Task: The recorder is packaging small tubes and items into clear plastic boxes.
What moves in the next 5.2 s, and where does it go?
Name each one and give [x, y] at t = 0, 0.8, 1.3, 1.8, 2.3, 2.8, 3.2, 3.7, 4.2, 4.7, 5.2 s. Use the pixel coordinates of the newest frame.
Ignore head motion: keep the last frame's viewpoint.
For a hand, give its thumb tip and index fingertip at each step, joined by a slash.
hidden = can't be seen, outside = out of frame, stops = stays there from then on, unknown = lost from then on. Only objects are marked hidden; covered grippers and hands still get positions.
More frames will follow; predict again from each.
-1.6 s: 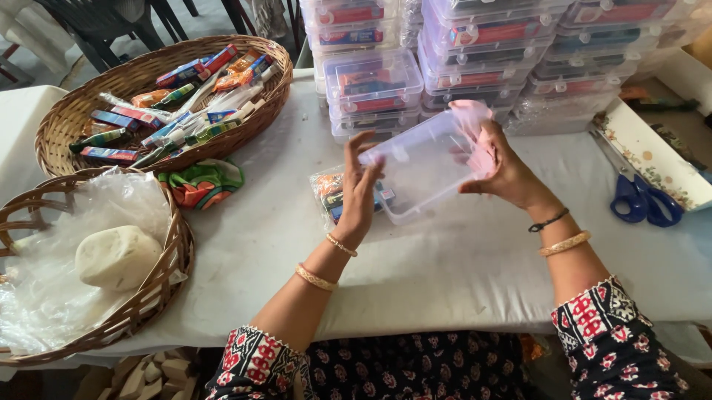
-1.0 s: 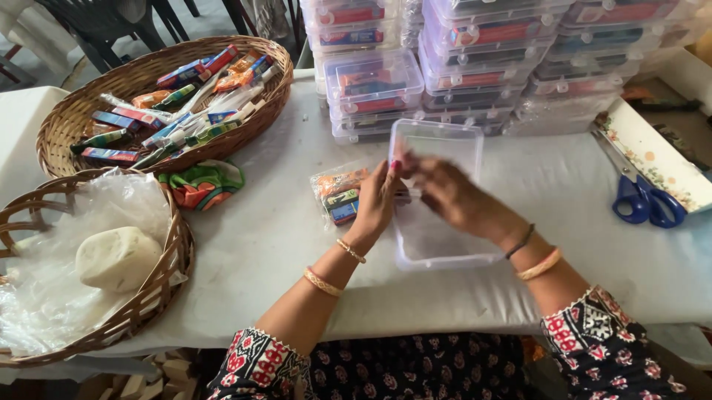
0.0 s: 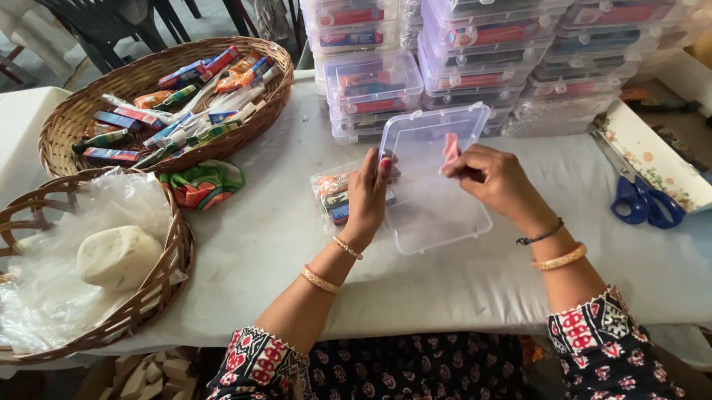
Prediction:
clear plastic hinged box: [434, 181] [431, 181] [424, 171] [405, 162] [424, 172] [476, 170] [475, 172] [447, 170] [409, 171] stops
pink cloth: [451, 153] [418, 206] [447, 205] [425, 175] [458, 184] [516, 180] [515, 180] [495, 177] [480, 182] [494, 181] [516, 169]
clear packet of small tubes: [336, 197] [336, 197] [336, 197] [336, 197] [336, 197] [336, 197] [367, 195] [348, 177] [421, 186] [428, 209] [430, 201]
left hand: [390, 158]/[393, 160] [381, 158]/[383, 164] [377, 158]/[378, 164] [371, 155]/[372, 161] [371, 155]/[378, 158] [369, 154]/[357, 144] [372, 165]/[360, 157] [330, 146]/[331, 150] [414, 140]/[411, 145] [436, 181]/[422, 167] [407, 213]/[403, 185]
right hand: [452, 177]/[445, 171] [427, 228]/[422, 221] [434, 211]/[437, 201] [436, 185]/[427, 176] [453, 163]/[454, 143] [500, 164]/[510, 157] [501, 165]/[509, 161] [484, 161]/[487, 157] [469, 170]/[465, 162] [480, 169]/[484, 158] [443, 200]/[441, 172]

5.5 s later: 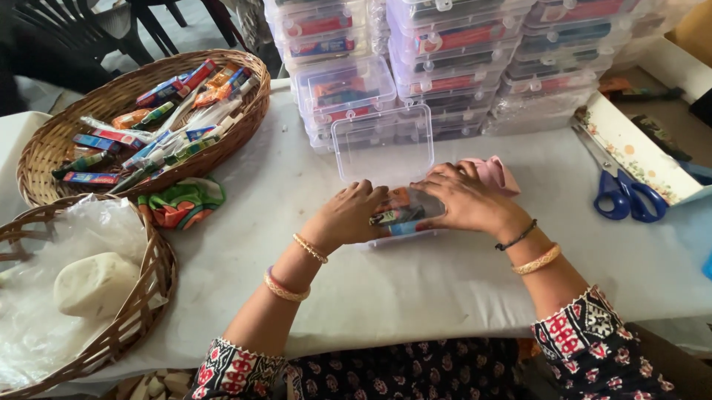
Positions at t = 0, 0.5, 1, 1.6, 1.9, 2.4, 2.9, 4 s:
clear plastic hinged box: [389, 180] [389, 180] [389, 180] [389, 180] [389, 180] [392, 181] [392, 208] [404, 207]
pink cloth: [494, 174] [494, 174] [494, 174] [494, 174] [494, 174] [480, 179] [402, 190] [426, 177]
left hand: [389, 237]/[384, 196] [376, 240]/[383, 199] [380, 237]/[380, 201] [376, 235]/[380, 205] [372, 211]/[369, 191] [314, 140]/[322, 132] [364, 189]/[351, 175] [397, 201]/[385, 169]
right hand: [416, 232]/[414, 186] [419, 231]/[416, 195] [425, 206]/[419, 188] [426, 206]/[421, 186] [429, 191]/[427, 176] [475, 182]/[471, 163] [410, 202]/[401, 185] [428, 182]/[419, 167]

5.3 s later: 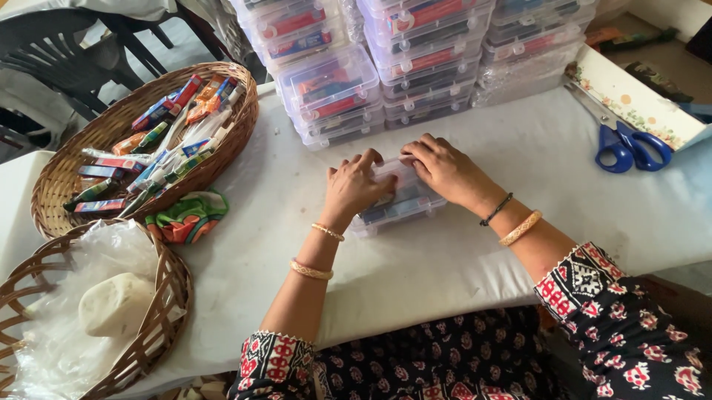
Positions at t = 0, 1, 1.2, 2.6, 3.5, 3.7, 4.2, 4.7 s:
clear plastic hinged box: [397, 197] [396, 196] [397, 197] [402, 201] [395, 202] [397, 202] [403, 185] [392, 164]
pink cloth: [407, 161] [405, 161] [405, 162] [401, 174] [389, 183] [384, 183] [403, 142] [372, 249]
clear packet of small tubes: [398, 202] [398, 202] [398, 202] [398, 202] [398, 202] [398, 202] [393, 189] [391, 172]
left hand: [391, 181]/[378, 163] [389, 181]/[378, 164] [389, 181]/[378, 165] [376, 164]/[364, 168] [377, 163]/[364, 167] [377, 164]/[364, 168] [363, 157]/[358, 163] [340, 152]/[344, 159]
right hand: [414, 166]/[406, 152] [414, 166]/[407, 152] [414, 166]/[406, 152] [409, 176]/[413, 169] [403, 177]/[410, 173] [399, 179]/[407, 171] [439, 122]/[410, 125] [436, 123]/[399, 130]

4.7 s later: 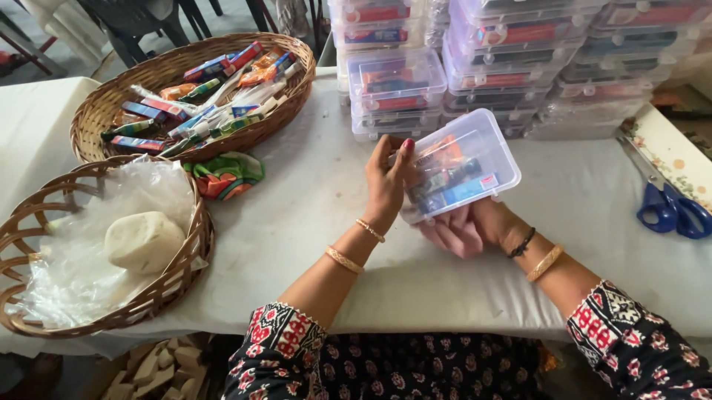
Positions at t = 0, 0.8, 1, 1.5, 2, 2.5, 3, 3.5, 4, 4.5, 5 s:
clear plastic hinged box: [456, 167] [451, 170] [450, 171] [444, 172] [420, 161] [409, 123] [426, 133] [438, 139] [425, 135] [417, 133] [424, 134]
pink cloth: [456, 234] [498, 211] [508, 207] [518, 158] [520, 162] [567, 186] stops
clear packet of small tubes: [447, 176] [443, 177] [439, 177] [432, 175] [411, 166] [404, 136] [416, 148] [430, 150] [415, 152] [411, 148] [419, 148]
left hand: [410, 143]/[410, 151] [425, 163]/[404, 140] [427, 165]/[403, 138] [421, 166]/[399, 137] [377, 140]/[370, 121] [376, 143]/[384, 131] [395, 158]/[408, 144] [403, 159]/[408, 140] [402, 165]/[416, 147] [394, 165]/[412, 162] [400, 165]/[423, 163]
right hand: [516, 136]/[472, 136] [492, 150]/[484, 139] [495, 147]/[495, 135] [506, 154]/[513, 161] [501, 157]/[497, 159] [490, 150]/[508, 124] [429, 196]/[447, 172] [438, 190]/[446, 166] [461, 170]/[472, 165] [435, 196]/[444, 182] [440, 190]/[448, 174]

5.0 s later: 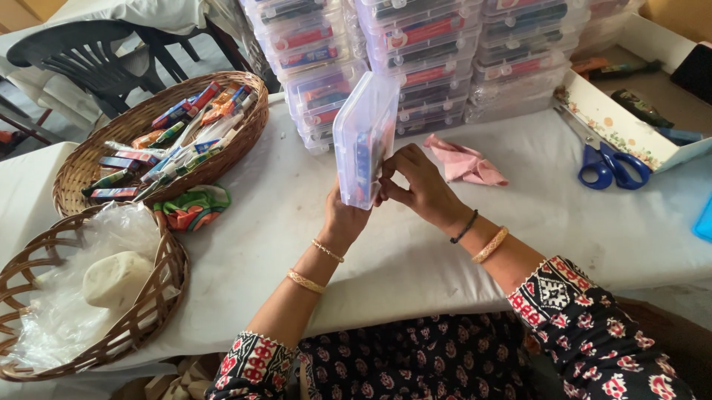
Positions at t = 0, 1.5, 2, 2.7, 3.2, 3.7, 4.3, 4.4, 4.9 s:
clear plastic hinged box: [365, 140] [369, 153] [372, 173] [381, 173] [380, 170] [395, 172] [402, 173] [407, 170] [408, 180]
clear packet of small tubes: [367, 153] [376, 165] [377, 178] [386, 180] [383, 178] [392, 181] [397, 176] [400, 172] [401, 184]
left hand: [349, 172]/[370, 166] [371, 189]/[381, 180] [349, 179]/[364, 171] [360, 179]/[379, 172] [357, 175]/[382, 169] [368, 185]/[372, 149] [422, 222]/[405, 159] [424, 217]/[407, 163] [414, 210]/[398, 179]
right hand: [382, 188]/[386, 172] [393, 170]/[402, 158] [387, 184]/[389, 162] [399, 184]/[396, 159] [399, 184]/[397, 159] [407, 175]/[404, 155] [448, 136]/[447, 138] [455, 133]/[464, 137] [466, 123]/[468, 118]

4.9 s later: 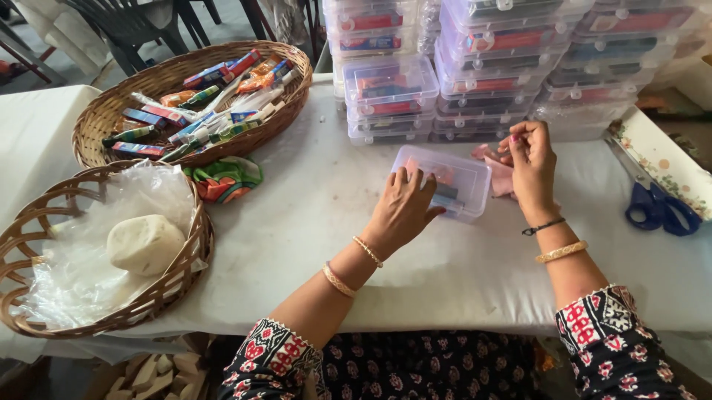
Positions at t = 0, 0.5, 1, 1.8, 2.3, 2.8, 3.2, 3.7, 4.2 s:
left hand: [444, 213]/[434, 179] [343, 132]/[340, 134] [322, 127]/[325, 126] [356, 87]/[360, 81] [360, 78]/[365, 71] [425, 143]/[427, 136] [437, 175]/[429, 156] [459, 206]/[471, 182] [434, 190]/[442, 149]
right hand: [513, 135]/[516, 131] [486, 147]/[490, 142] [469, 156]/[470, 152] [466, 158]/[465, 153] [457, 164]/[454, 163] [457, 163]/[454, 157] [443, 181]/[440, 167] [645, 247]/[638, 244] outside

